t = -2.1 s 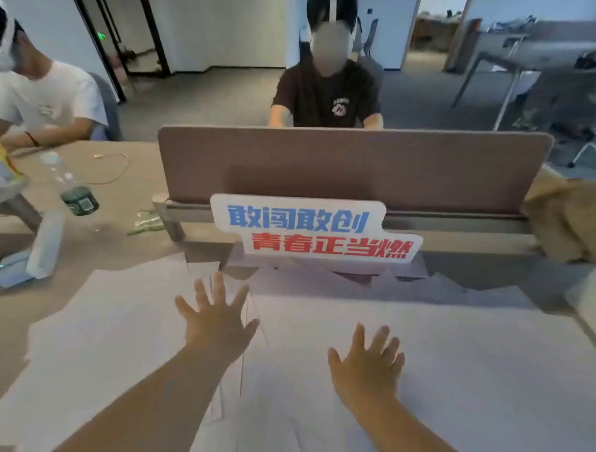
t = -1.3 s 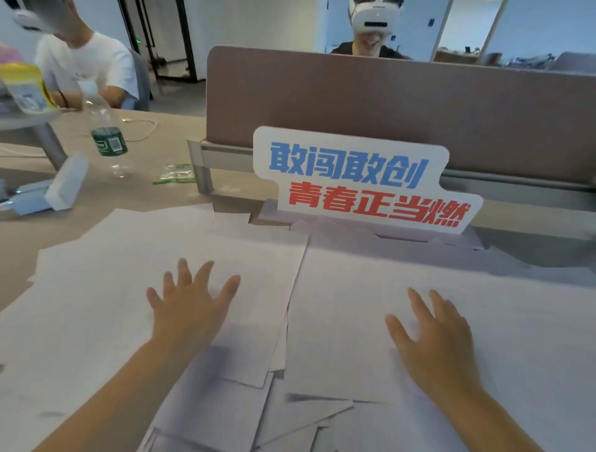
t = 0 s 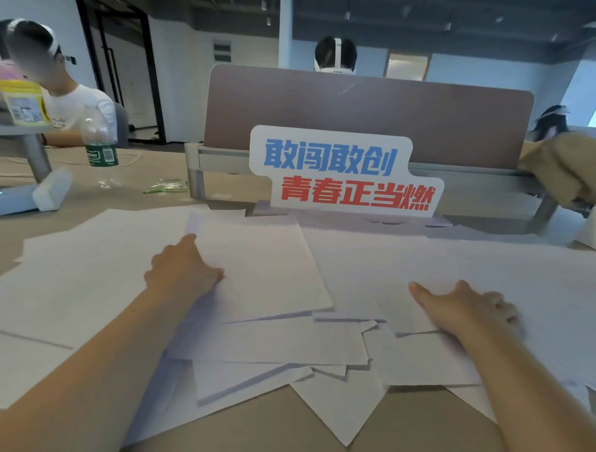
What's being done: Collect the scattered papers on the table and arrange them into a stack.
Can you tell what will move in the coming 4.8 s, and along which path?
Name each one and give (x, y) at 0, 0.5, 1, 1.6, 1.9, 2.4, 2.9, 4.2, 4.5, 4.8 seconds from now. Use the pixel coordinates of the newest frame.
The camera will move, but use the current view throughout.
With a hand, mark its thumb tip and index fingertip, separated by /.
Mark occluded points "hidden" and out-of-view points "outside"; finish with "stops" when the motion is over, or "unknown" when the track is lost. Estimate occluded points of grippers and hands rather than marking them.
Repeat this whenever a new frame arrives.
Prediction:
stack of white papers: (261, 275) (261, 268) (282, 291) (266, 304) (277, 297) (278, 280) (313, 287) (324, 277) (307, 281) (287, 299)
left hand: (220, 269)/(192, 238) (204, 278)/(216, 261) (220, 261)/(233, 255) (223, 269)/(228, 267) (228, 260)/(226, 267) (232, 255)/(233, 245) (209, 242)/(187, 241) (209, 257)/(210, 244) (190, 258)/(170, 262) (187, 243)/(174, 239)
right hand: (412, 284)/(460, 290) (401, 286)/(418, 280) (373, 291)/(394, 276) (369, 263)/(398, 263) (365, 257)/(370, 268) (371, 240)/(377, 242) (369, 277)/(360, 273) (343, 263)/(333, 261) (334, 267)/(322, 268) (324, 284)/(320, 279)

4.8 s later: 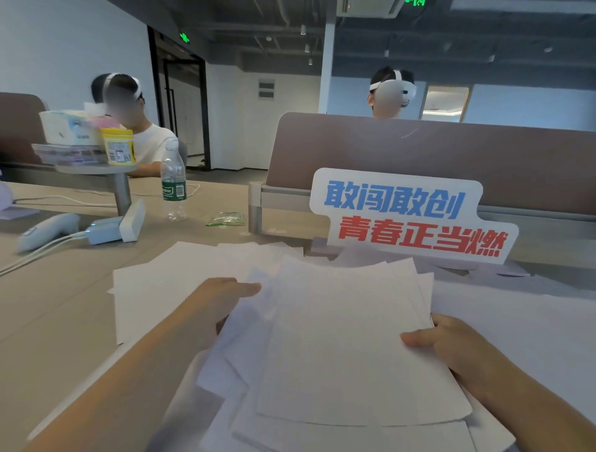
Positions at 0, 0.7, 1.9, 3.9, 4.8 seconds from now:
stack of white papers: (354, 349) (398, 322) (365, 358) (316, 336) (325, 325)
left hand: (263, 288)/(248, 281) (223, 297)/(229, 297) (280, 319)/(276, 335) (270, 309)/(267, 307) (273, 303)/(279, 293)
right hand: (404, 342)/(397, 335) (449, 315)/(445, 300) (432, 332)/(419, 321) (467, 327)/(455, 319) (436, 303)/(432, 319)

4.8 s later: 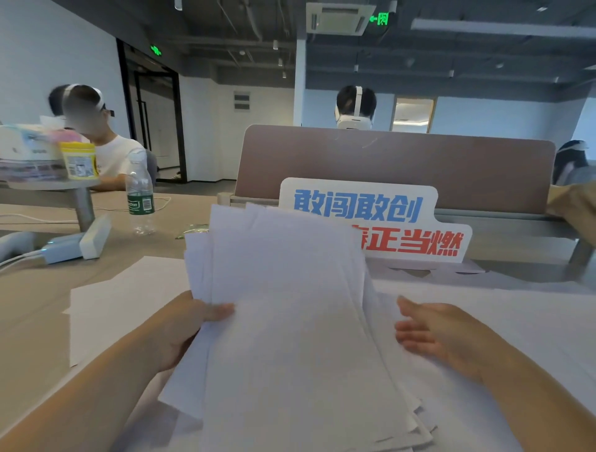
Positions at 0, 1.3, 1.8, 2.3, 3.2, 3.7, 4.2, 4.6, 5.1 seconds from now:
stack of white papers: (289, 331) (336, 183) (330, 213) (348, 145) (334, 241) (334, 242) (331, 245) (335, 239) (337, 238)
left hand: (236, 312)/(242, 301) (257, 159)/(254, 150) (255, 147)/(257, 137) (270, 79)/(262, 51) (277, 141)/(275, 146) (264, 184)/(256, 176) (270, 224)/(282, 224) (278, 240)/(277, 242) (278, 246)/(282, 266)
right hand: (392, 302)/(392, 318) (404, 169)/(397, 163) (425, 165)/(400, 153) (399, 96)/(408, 69) (403, 193)/(432, 206) (410, 211)/(392, 182) (378, 252)/(368, 228) (411, 234)/(392, 233) (383, 239)/(379, 227)

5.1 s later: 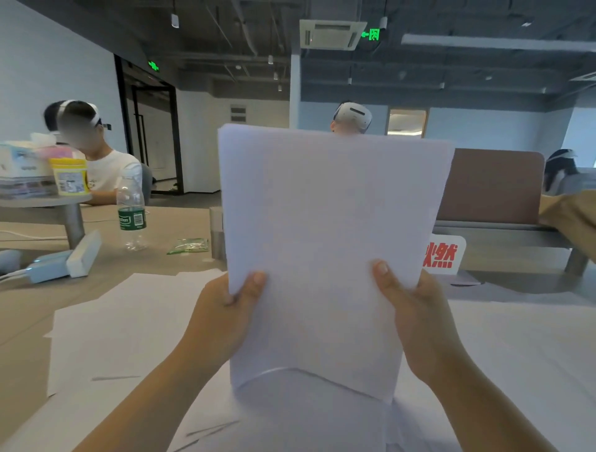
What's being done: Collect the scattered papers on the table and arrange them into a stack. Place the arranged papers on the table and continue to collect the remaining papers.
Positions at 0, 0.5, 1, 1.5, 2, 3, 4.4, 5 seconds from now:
stack of white papers: (326, 256) (253, 373) (281, 359) (312, 373) (305, 381) (294, 364) (288, 368) (305, 371)
left hand: (265, 266)/(270, 286) (220, 319)/(211, 327) (229, 312)/(221, 324) (263, 352)/(259, 336) (263, 354)/(255, 337) (243, 359)/(249, 342) (234, 343)/(238, 334) (242, 341)/(246, 334)
right hand: (372, 258)/(369, 244) (378, 334)/(406, 331) (401, 321)/(414, 324) (392, 322)/(399, 324) (421, 324)/(422, 330) (537, 184)/(540, 192) (359, 333)/(357, 331) (420, 346)/(422, 337)

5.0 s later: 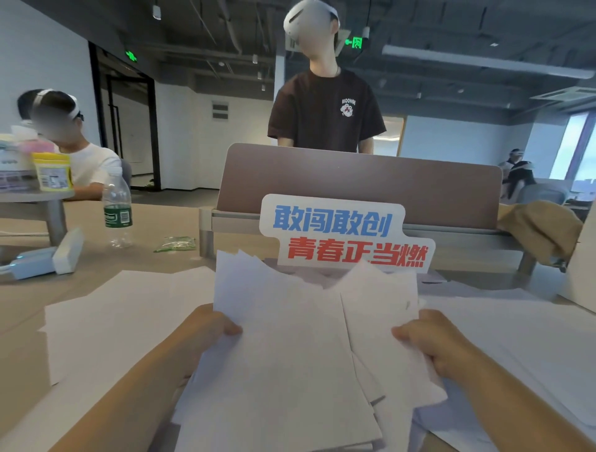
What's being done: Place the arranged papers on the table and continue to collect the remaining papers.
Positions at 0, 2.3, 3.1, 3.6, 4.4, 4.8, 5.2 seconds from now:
stack of white papers: (293, 359) (310, 354) (301, 362) (306, 336) (299, 354) (293, 321) (296, 327)
left hand: (236, 332)/(239, 326) (213, 275)/(235, 291) (249, 332)/(245, 330) (248, 314)/(253, 312) (247, 326)/(243, 321) (234, 299)/(236, 286) (240, 308)/(245, 296)
right hand: (394, 335)/(396, 327) (385, 329)/(383, 327) (350, 312)/(355, 337) (383, 294)/(382, 293) (384, 317)/(379, 319) (382, 285)/(369, 303) (388, 287)/(385, 296)

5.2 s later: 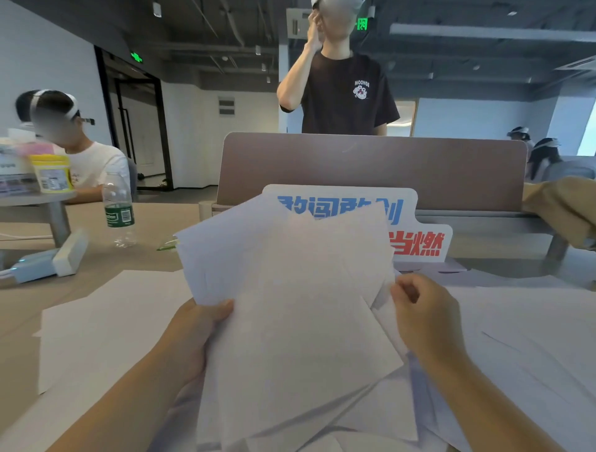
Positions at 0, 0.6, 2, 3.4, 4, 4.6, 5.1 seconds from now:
stack of white papers: (298, 326) (286, 352) (315, 341) (302, 350) (299, 191) (274, 244) (265, 223)
left hand: (236, 308)/(242, 294) (229, 326)/(234, 318) (240, 314)/(249, 314) (245, 323)/(250, 300) (235, 201)/(225, 174) (195, 181)/(201, 181) (174, 148)/(171, 137)
right hand: (398, 280)/(395, 290) (558, 218)/(548, 212) (407, 256)/(409, 262) (365, 305)/(376, 290) (372, 201)/(372, 201) (357, 215)/(341, 194) (325, 143)/(328, 138)

